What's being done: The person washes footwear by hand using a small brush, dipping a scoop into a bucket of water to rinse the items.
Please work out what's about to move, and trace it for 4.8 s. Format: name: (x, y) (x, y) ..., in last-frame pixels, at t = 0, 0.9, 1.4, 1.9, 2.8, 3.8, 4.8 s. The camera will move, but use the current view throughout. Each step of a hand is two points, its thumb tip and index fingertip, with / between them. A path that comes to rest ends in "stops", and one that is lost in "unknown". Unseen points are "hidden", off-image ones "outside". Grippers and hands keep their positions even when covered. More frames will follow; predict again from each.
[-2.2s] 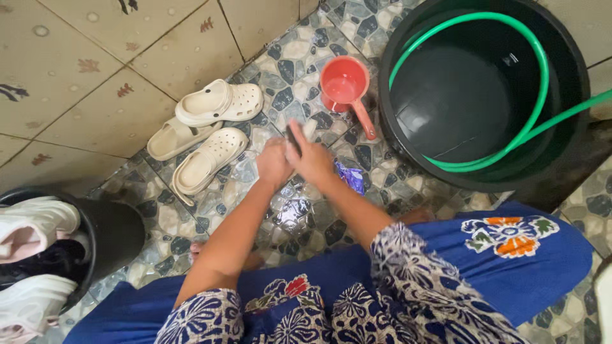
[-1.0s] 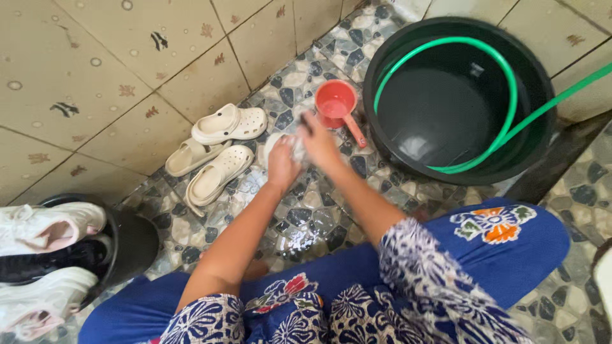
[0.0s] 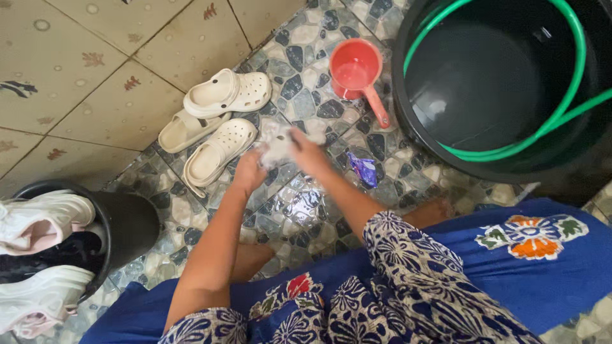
white two-strap slide sandal: (276, 147) (289, 138) (295, 141) (301, 126) stops
small black scrub brush with white bristles: (295, 141) (341, 148) (336, 140) (350, 130) (350, 130) (350, 130) (287, 127)
purple detergent sachet: (363, 169) hidden hidden (351, 169) (360, 154) (350, 168) (350, 168)
left hand: (265, 165)/(269, 148) (263, 165)/(264, 151) (294, 139)/(277, 135) (307, 144)/(302, 128) (338, 160)/(341, 153) (333, 161)/(332, 152) (282, 125)/(295, 123)
right hand: (293, 146)/(294, 129) (350, 144)/(336, 148) (346, 135)/(330, 139) (352, 154)/(360, 146) (353, 135)/(351, 137) (353, 153)/(370, 138) (351, 89)/(364, 83)

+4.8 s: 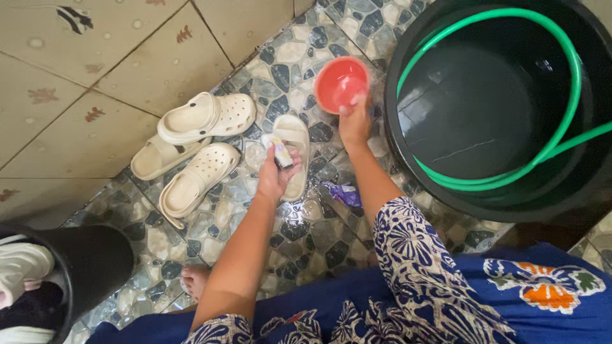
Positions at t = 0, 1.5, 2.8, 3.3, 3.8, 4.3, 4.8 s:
white two-strap slide sandal: (292, 155) (292, 155) (292, 155) (292, 155) (292, 155) (291, 158) (277, 111)
small black scrub brush with white bristles: (277, 151) (367, 99) (302, 128) (297, 128) (306, 130) (308, 157) (317, 125)
red plastic water scoop: (342, 86) (468, 58) (334, 118) (342, 118) stops
left hand: (271, 146)/(285, 143) (358, 90)/(371, 88) (295, 122)/(303, 117) (291, 124)/(301, 118) (297, 126)/(303, 122) (287, 164)/(279, 168) (280, 132)/(275, 114)
right hand: (344, 106)/(358, 100) (451, 82)/(458, 87) (352, 118)/(354, 115) (313, 131)/(302, 121) (309, 135)/(307, 119) (311, 153)/(307, 153) (318, 129)/(313, 122)

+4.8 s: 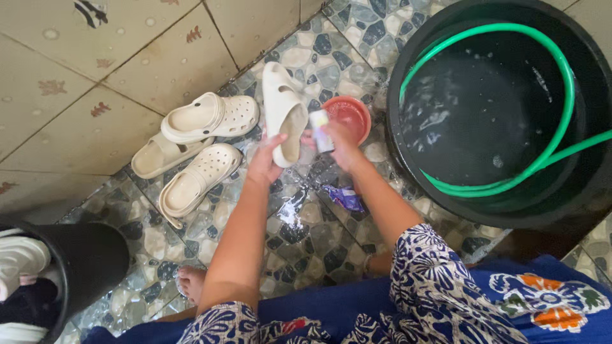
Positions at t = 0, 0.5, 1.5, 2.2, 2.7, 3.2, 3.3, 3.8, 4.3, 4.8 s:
white two-strap slide sandal: (284, 115) (280, 103) (263, 130) (252, 152) (261, 153) (249, 162) (238, 167) (250, 170) (262, 165) (271, 163)
small black scrub brush with white bristles: (321, 131) (334, 121) (295, 104) (285, 128) (293, 117) (278, 128) (266, 153) (269, 158) (277, 139) (284, 128)
left hand: (284, 136)/(279, 118) (273, 122)/(284, 113) (264, 111)/(284, 102) (256, 127)/(275, 119) (258, 132)/(282, 125) (245, 129)/(273, 119) (231, 131)/(266, 121) (244, 137)/(274, 129) (253, 135)/(281, 128) (261, 129)/(286, 126)
right hand: (321, 135)/(316, 127) (333, 110)/(329, 106) (283, 108)/(291, 88) (279, 147)/(285, 124) (283, 132)/(292, 113) (277, 142)/(281, 108) (265, 175)/(268, 137) (269, 177)/(274, 149) (268, 157)/(274, 135) (269, 138)/(275, 114)

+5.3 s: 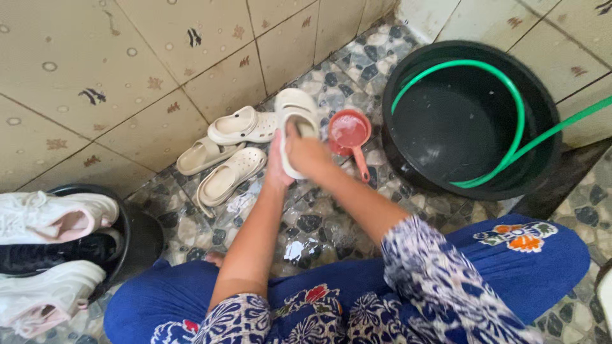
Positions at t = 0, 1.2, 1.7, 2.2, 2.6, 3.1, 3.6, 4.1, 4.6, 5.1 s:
white two-strap slide sandal: (296, 131) (301, 126) (288, 125) (292, 123) (287, 91) (311, 79) (320, 83) (310, 93) (314, 98) (319, 92)
small black scrub brush with white bristles: (294, 129) (303, 120) (296, 141) (301, 139) (298, 115) (324, 95) (332, 93) (316, 113) (313, 111) (327, 96)
left hand: (278, 131)/(298, 129) (282, 128)/(301, 125) (275, 124)/(294, 120) (282, 123)/(295, 120) (277, 95)/(294, 93) (304, 88)/(312, 84) (312, 91)/(324, 88) (297, 96)/(316, 93) (297, 102)/(321, 103) (305, 100)/(321, 96)
right hand: (290, 141)/(292, 124) (295, 122)/(301, 118) (296, 149)/(299, 132) (301, 152)/(304, 132) (298, 132)/(299, 109) (317, 110)/(320, 85) (323, 103)/(328, 84) (315, 121)/(321, 98) (314, 125)/(315, 105) (323, 109)/(326, 87)

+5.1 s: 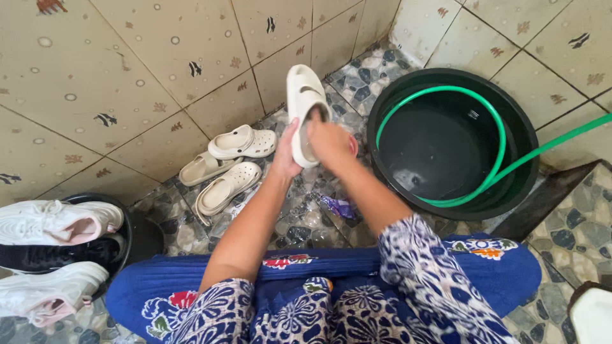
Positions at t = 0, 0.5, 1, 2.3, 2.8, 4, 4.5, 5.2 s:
white two-strap slide sandal: (307, 113) (308, 112) (298, 110) (298, 124) (298, 124) (301, 115) (303, 115) (306, 113)
small black scrub brush with white bristles: (314, 117) (317, 117) (302, 128) (300, 146) (297, 155) (300, 148) (304, 143) (313, 145)
left hand: (293, 120)/(309, 116) (299, 121)/(310, 119) (286, 114)/(302, 112) (289, 128)/(306, 128) (286, 129)/(304, 128) (292, 125)/(308, 127) (292, 124)/(307, 123) (298, 126)/(306, 122)
right hand: (310, 128)/(313, 108) (313, 125)/(317, 114) (301, 135)/(306, 116) (303, 158)/(303, 137) (298, 168)/(299, 146) (302, 161)/(303, 135) (301, 159)/(301, 133) (313, 153)/(316, 130)

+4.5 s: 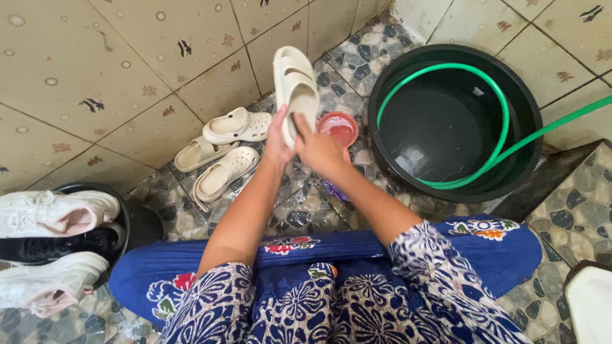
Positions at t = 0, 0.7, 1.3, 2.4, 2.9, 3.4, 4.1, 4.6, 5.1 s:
white two-strap slide sandal: (296, 95) (299, 93) (295, 78) (304, 76) (308, 94) (293, 92) (295, 86) (301, 82) (304, 87)
small black scrub brush with white bristles: (298, 125) (308, 127) (300, 118) (306, 113) (314, 106) (299, 136) (301, 145) (309, 132) (310, 141)
right hand: (296, 142)/(295, 115) (308, 135)/(311, 111) (293, 127)/(298, 98) (298, 124)/(310, 97) (309, 112)/(321, 95) (299, 146)/(305, 121) (293, 154)/(298, 123) (310, 154)/(306, 123) (310, 153)/(308, 124)

